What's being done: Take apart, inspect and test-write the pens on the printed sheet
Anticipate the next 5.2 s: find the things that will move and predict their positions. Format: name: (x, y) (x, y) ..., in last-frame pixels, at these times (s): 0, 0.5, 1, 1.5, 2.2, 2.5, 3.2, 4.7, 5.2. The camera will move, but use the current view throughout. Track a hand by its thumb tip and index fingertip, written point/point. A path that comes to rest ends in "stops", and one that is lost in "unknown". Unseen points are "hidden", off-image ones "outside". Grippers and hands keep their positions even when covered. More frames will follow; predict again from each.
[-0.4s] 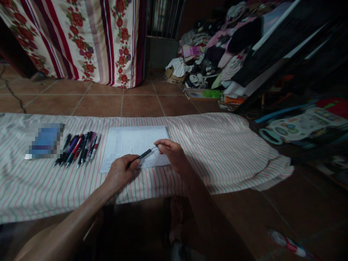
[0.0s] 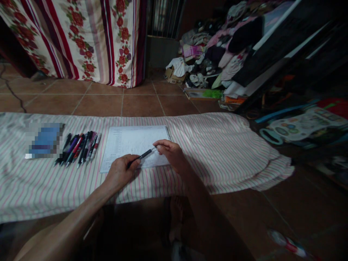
right hand: (158, 147)/(153, 146) (157, 148)/(153, 147) (155, 149)/(151, 148) (154, 150)/(152, 149) (154, 152)/(151, 152) (155, 153)/(151, 152) (155, 153)/(152, 153) (158, 142)/(150, 149) (153, 148)/(151, 148)

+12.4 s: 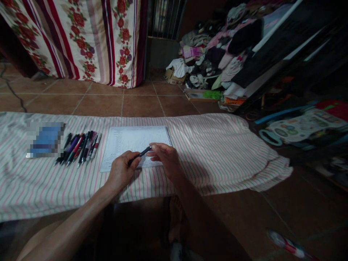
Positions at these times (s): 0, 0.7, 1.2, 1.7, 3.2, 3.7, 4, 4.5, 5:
black retractable pen with silver tip: (139, 155) (140, 157) (140, 157) (140, 158) (141, 156) (148, 153) (156, 151) (159, 152) (157, 149)
left hand: (139, 158)/(142, 156) (139, 159)/(143, 158) (139, 159)/(143, 160) (141, 160)/(143, 163) (142, 158)/(143, 162) (146, 152)/(151, 160) (147, 154)/(150, 160) (155, 162)/(153, 160) (155, 169)/(152, 164)
right hand: (152, 145)/(150, 145) (153, 146)/(150, 147) (152, 147)/(149, 147) (152, 148)/(149, 148) (153, 145)/(149, 145) (153, 148)/(150, 148) (164, 142)/(162, 142) (168, 142)/(171, 135) (161, 152)/(151, 144)

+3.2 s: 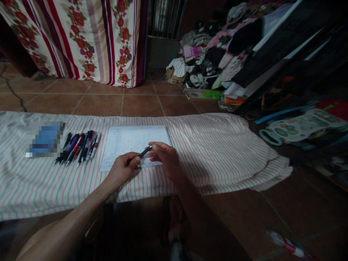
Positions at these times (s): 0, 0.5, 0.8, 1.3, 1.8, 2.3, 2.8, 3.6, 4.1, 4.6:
black retractable pen with silver tip: (140, 156) (148, 153) (156, 151) (159, 152) (157, 149) (155, 151) (152, 154) (149, 155) (176, 147) (168, 154)
left hand: (141, 158)/(142, 162) (146, 151)/(151, 160) (147, 154)/(150, 159) (155, 161)/(153, 159) (155, 169)/(151, 164) (153, 174)/(153, 155) (150, 176)/(153, 161) (155, 182)/(155, 165) (154, 194)/(161, 189) (144, 189)/(152, 175)
right hand: (153, 145)/(149, 145) (153, 148)/(149, 147) (164, 142)/(162, 141) (168, 141)/(170, 134) (161, 152)/(151, 143) (158, 152)/(150, 142) (151, 151)/(147, 144) (146, 157)/(142, 149) (162, 143)/(162, 144) (154, 153)/(154, 153)

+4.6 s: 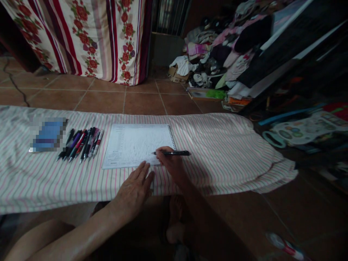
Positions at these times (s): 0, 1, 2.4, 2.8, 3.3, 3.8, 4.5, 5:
black retractable pen with silver tip: (171, 153) (168, 155) (192, 146) (209, 144) (217, 141) (210, 134) (163, 127) (141, 126)
left hand: (147, 187)/(155, 174) (148, 184)/(152, 172) (149, 179)/(151, 175) (154, 174)/(154, 174) (156, 173)/(155, 172) (161, 165)/(159, 165) (146, 157)/(143, 148) (129, 148)/(128, 138)
right hand: (157, 152)/(157, 152) (156, 154)/(155, 154) (176, 141)/(176, 142) (193, 140)/(193, 138) (205, 141)/(201, 141) (196, 134)/(194, 133) (153, 125)/(153, 124) (132, 125)/(134, 125)

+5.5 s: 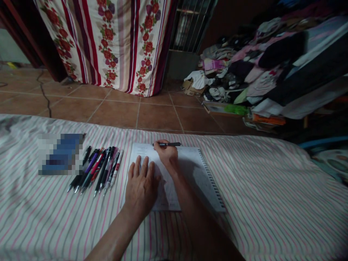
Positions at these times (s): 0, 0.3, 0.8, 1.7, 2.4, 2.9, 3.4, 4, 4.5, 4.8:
black retractable pen with silver tip: (166, 144) (167, 144) (168, 145) (256, 158) (243, 177) (239, 178) (244, 181) stops
left hand: (156, 176)/(154, 164) (157, 176)/(154, 164) (156, 177)/(154, 164) (164, 184)/(161, 172) (180, 197)/(177, 184) (171, 194)/(169, 184) (152, 188)/(150, 179) (100, 176)/(99, 171) (97, 177)/(97, 172) (99, 174)/(98, 169)
right hand: (155, 142)/(155, 144) (156, 143)/(155, 144) (159, 142)/(158, 143) (246, 163)/(248, 169) (242, 184)/(246, 187) (236, 184)/(243, 185) (210, 175)/(210, 180) (162, 194)/(163, 203) (162, 190)/(162, 195) (164, 189)/(164, 194)

